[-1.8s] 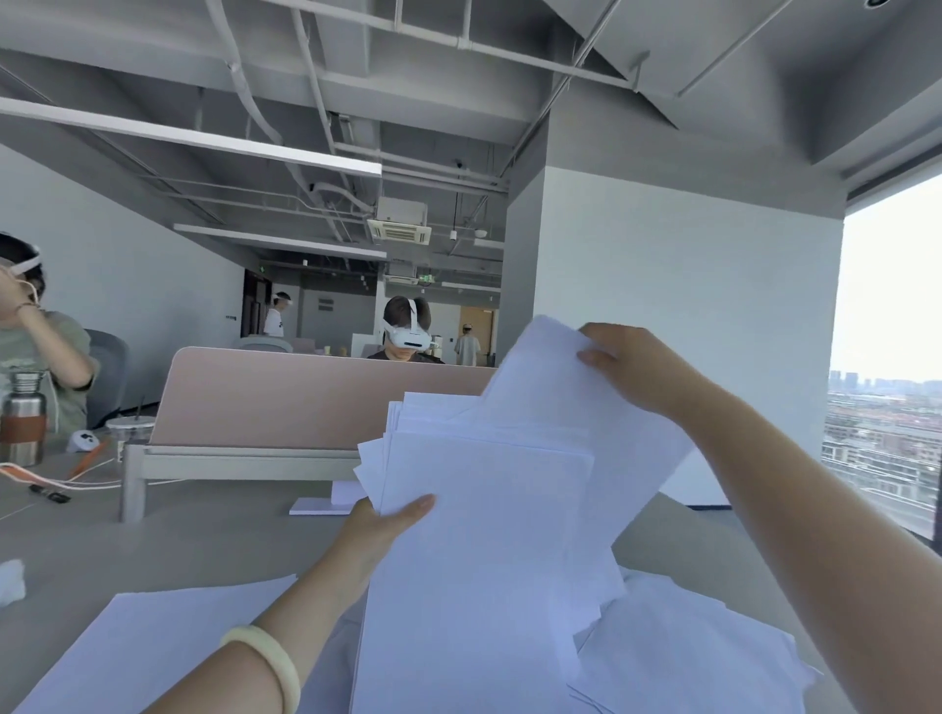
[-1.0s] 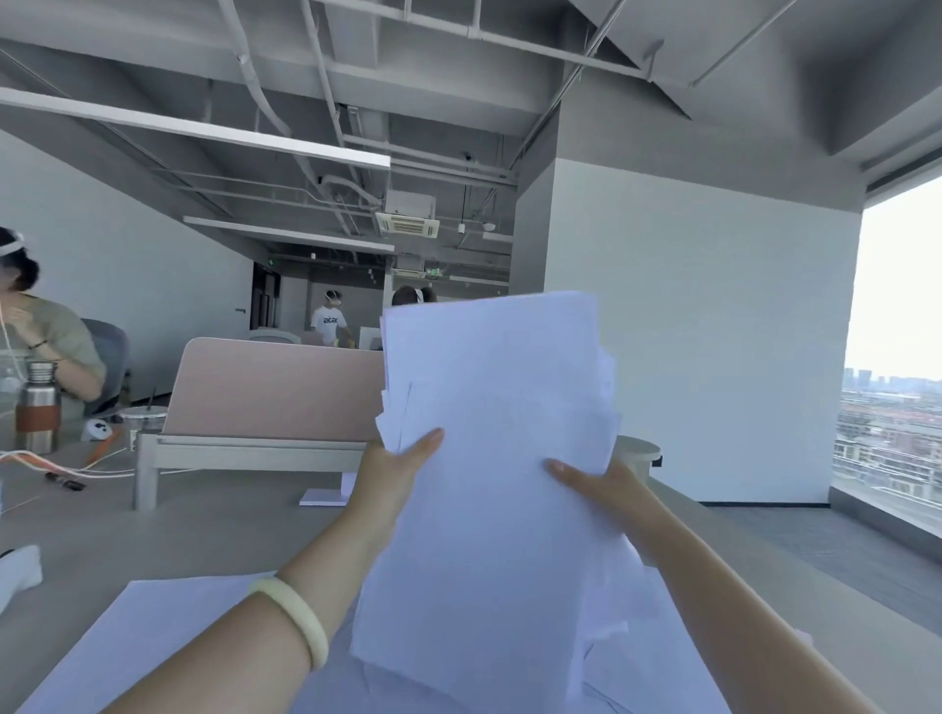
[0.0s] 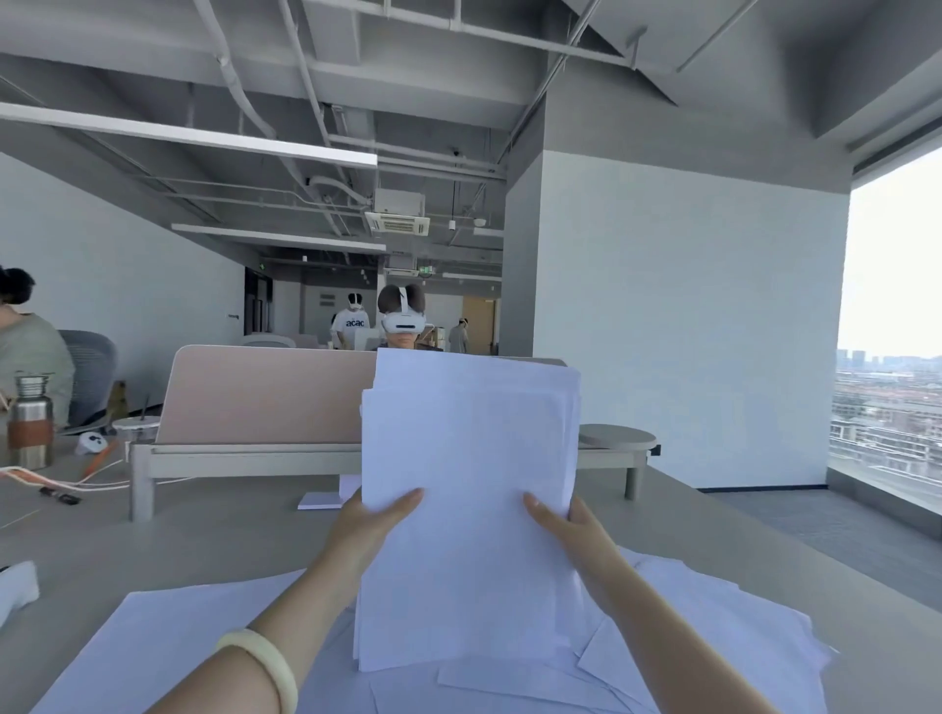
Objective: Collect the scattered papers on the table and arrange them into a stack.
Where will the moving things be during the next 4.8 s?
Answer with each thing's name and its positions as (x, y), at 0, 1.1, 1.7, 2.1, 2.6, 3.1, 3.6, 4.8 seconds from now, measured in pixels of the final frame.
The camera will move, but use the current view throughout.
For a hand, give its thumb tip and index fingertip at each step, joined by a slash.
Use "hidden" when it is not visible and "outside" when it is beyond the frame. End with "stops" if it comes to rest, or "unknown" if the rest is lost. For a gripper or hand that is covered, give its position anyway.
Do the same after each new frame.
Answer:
bunch of white paper sheets: (468, 512) (464, 524) (461, 530) (463, 528) (477, 525) (477, 523) (411, 515) (184, 676)
left hand: (435, 484)/(420, 477) (429, 493)/(423, 471) (423, 488)/(419, 474) (418, 499)/(414, 494) (435, 499)/(426, 485) (414, 522)/(407, 503) (333, 503)/(340, 504) (299, 624)/(289, 579)
right hand: (522, 493)/(523, 482) (491, 388)/(542, 305) (483, 383)/(498, 382) (550, 465)/(527, 473) (554, 463)/(538, 485) (531, 535)/(537, 534) (488, 511)/(482, 517) (375, 622)/(399, 590)

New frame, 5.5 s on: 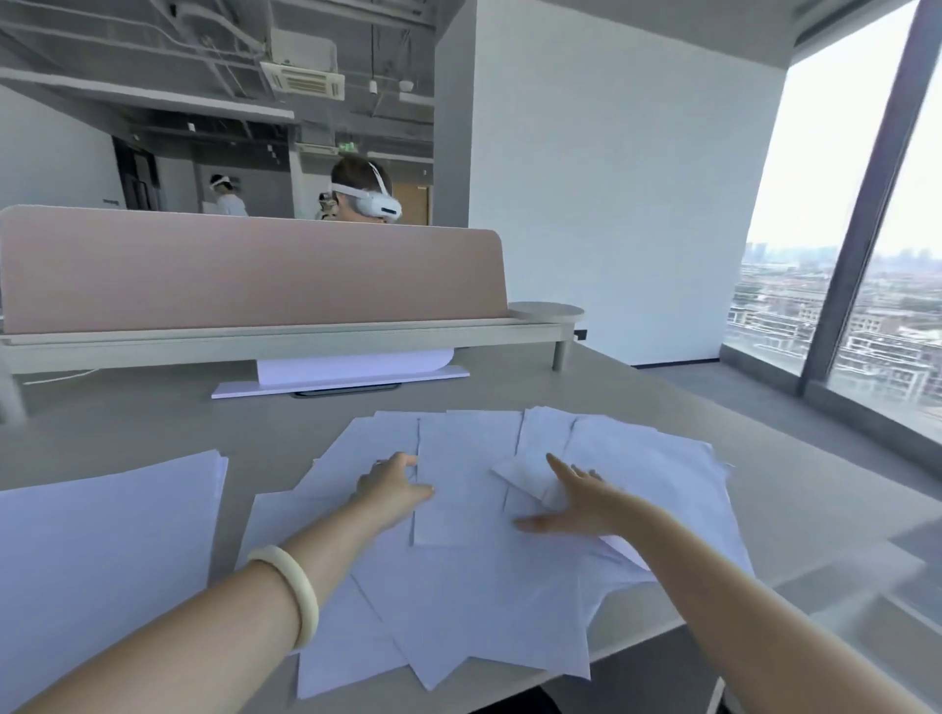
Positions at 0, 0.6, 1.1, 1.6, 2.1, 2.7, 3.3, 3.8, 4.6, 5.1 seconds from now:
bunch of white paper sheets: (633, 478) (630, 479) (499, 481) (509, 509) (518, 513) (437, 482) (429, 498) (431, 516) (403, 488) (395, 446)
left hand: (431, 486)/(411, 458) (450, 472)/(436, 449) (404, 471)/(364, 456) (418, 482)/(415, 479) (428, 507)/(426, 479) (339, 489)/(336, 469) (354, 483)/(356, 457) (353, 473)/(359, 450) (344, 455)/(359, 425) unknown
right hand: (516, 527)/(549, 451) (579, 487)/(568, 498) (436, 518)/(414, 515) (559, 466)/(589, 472) (586, 489)/(614, 463) (530, 449)/(557, 447) (479, 477)/(484, 469) (507, 458)/(499, 452) (505, 451)/(516, 410) unknown

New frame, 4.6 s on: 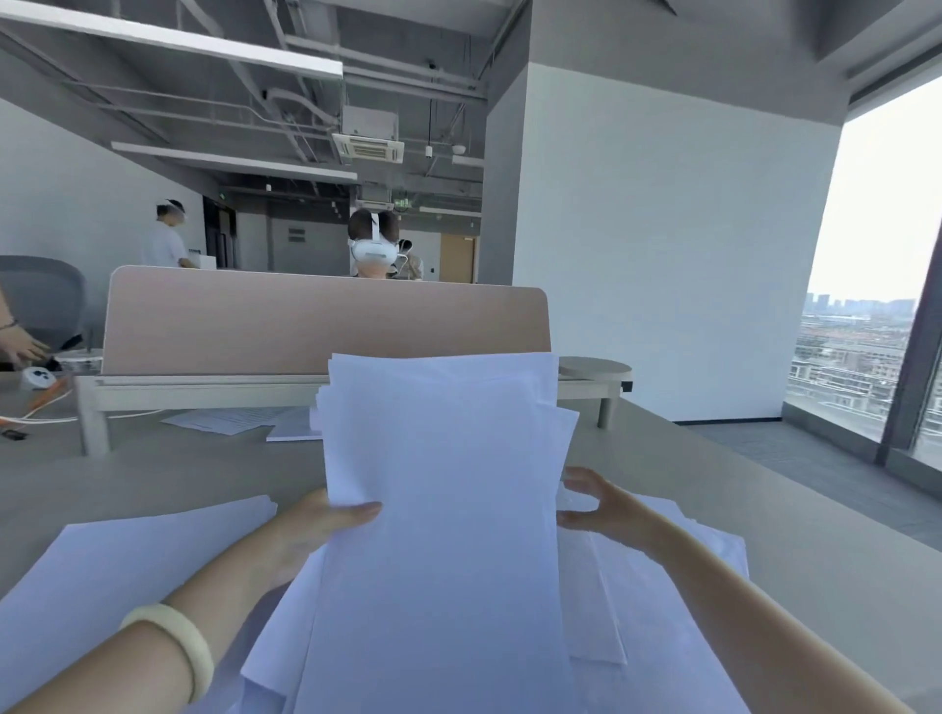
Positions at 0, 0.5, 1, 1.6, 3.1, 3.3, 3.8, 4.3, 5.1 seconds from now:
bunch of white paper sheets: (442, 552) (435, 506) (428, 464) (469, 586) (472, 455) (457, 436) (224, 526) (163, 599) (163, 599)

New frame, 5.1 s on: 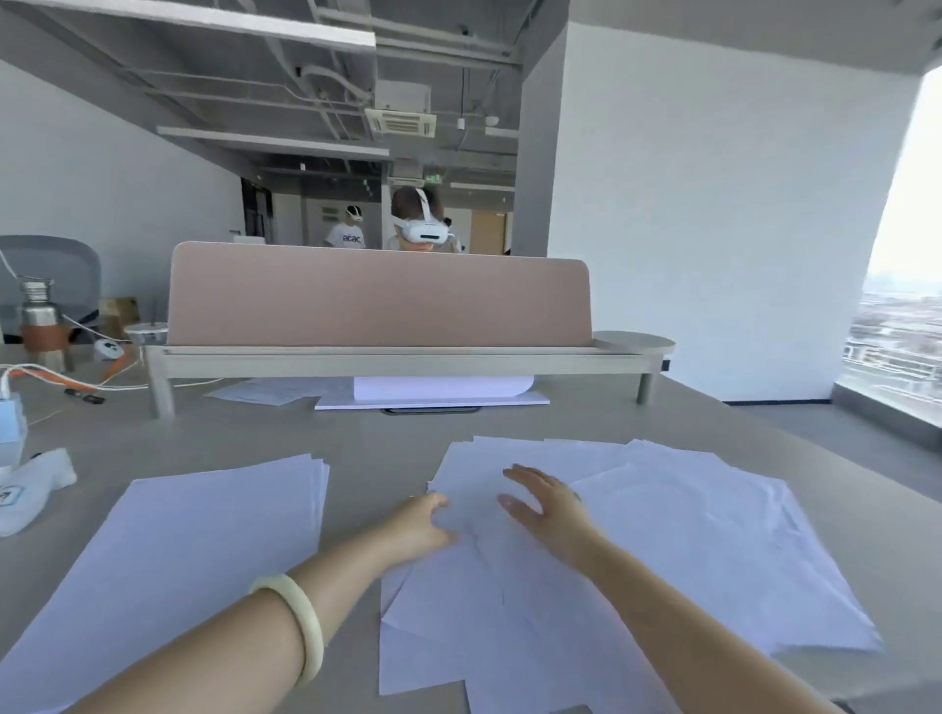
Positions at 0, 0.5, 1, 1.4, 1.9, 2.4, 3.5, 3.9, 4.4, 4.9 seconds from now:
bunch of white paper sheets: (552, 567) (618, 585) (597, 572) (566, 537) (544, 521) (544, 483) (520, 448) (536, 493) (548, 511) (592, 504)
left hand: (459, 532)/(447, 495) (577, 530)/(543, 492) (533, 512)/(516, 513) (470, 499)/(459, 499) (436, 494)/(422, 493) (432, 486)/(436, 483) (443, 433)/(441, 430) (450, 472)/(442, 461) (481, 480)/(479, 467) (535, 499)/(524, 476)
right hand: (502, 495)/(504, 468) (672, 538)/(695, 517) (674, 510)/(687, 489) (742, 490)/(766, 501) (633, 491)/(648, 498) (660, 502)/(659, 498) (655, 546)/(645, 524) (668, 539)/(651, 524) (642, 523)/(626, 530) (676, 527)/(646, 496)

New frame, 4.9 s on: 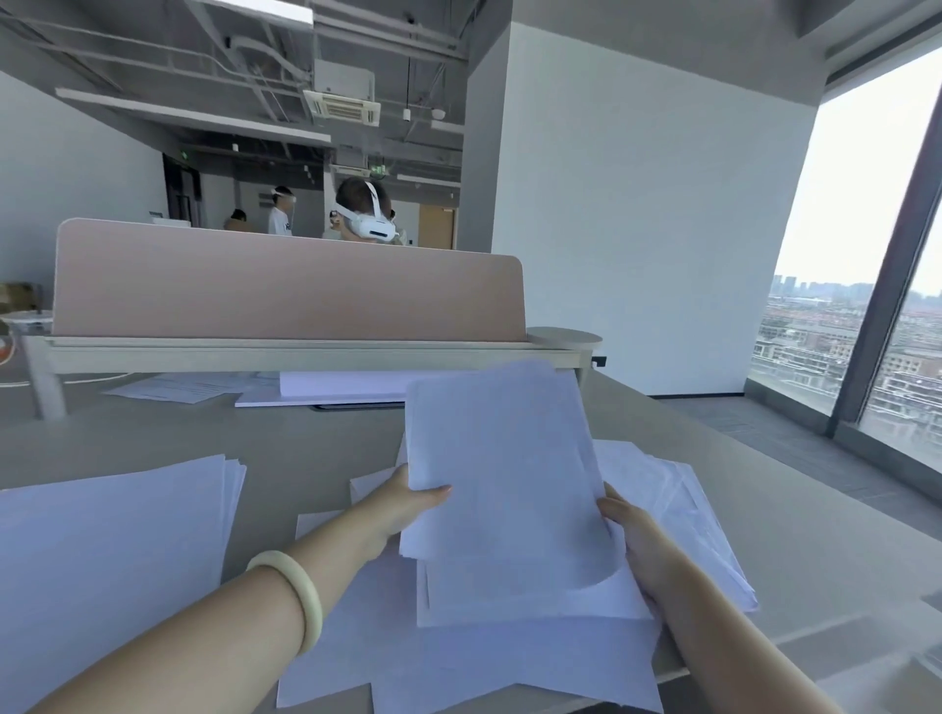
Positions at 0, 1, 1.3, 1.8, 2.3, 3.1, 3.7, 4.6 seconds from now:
bunch of white paper sheets: (508, 493) (457, 450) (401, 494) (411, 508) (407, 513) (376, 499) (407, 492) (425, 488)
left hand: (453, 492)/(445, 469) (388, 448)/(395, 430) (341, 495)/(341, 484) (349, 507)/(342, 500) (341, 522)/(351, 506) (314, 498)/(312, 476) (298, 497)/(296, 481) (362, 510)/(369, 490)
right hand: (585, 511)/(560, 484) (527, 433)/(544, 431) (533, 533)/(544, 485) (567, 487)/(539, 498) (451, 519)/(440, 504) (534, 537)/(554, 515) (585, 492)/(583, 489) (543, 462)/(518, 482)

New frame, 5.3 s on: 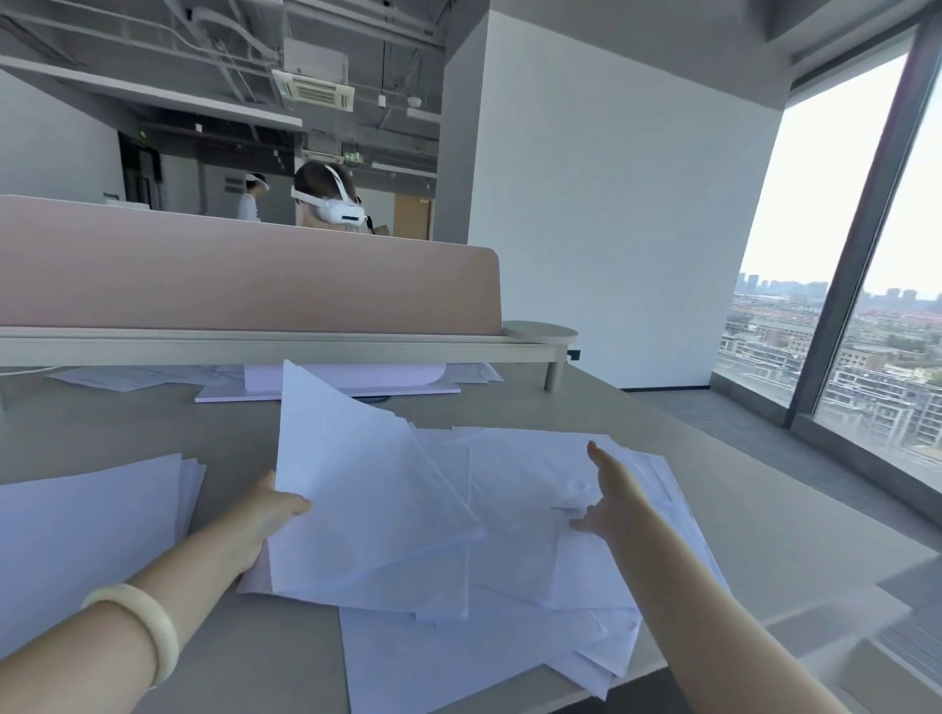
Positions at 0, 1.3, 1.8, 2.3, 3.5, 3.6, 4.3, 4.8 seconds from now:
bunch of white paper sheets: (368, 501) (429, 489) (434, 448) (442, 419) (463, 418) (468, 422) (473, 412) (462, 426)
left hand: (307, 510)/(301, 483) (371, 485)/(357, 446) (354, 432)/(277, 366) (357, 391)/(332, 358) (391, 318)/(395, 331) (375, 289)/(393, 323) (393, 194)/(420, 221) (393, 389)/(392, 352)
right hand: (579, 446)/(597, 471) (499, 461)/(480, 456) (496, 437)/(495, 419) (506, 413)/(508, 403) (506, 381)/(507, 362) (516, 386)/(517, 372) (522, 381)/(514, 368) (516, 370)/(511, 362)

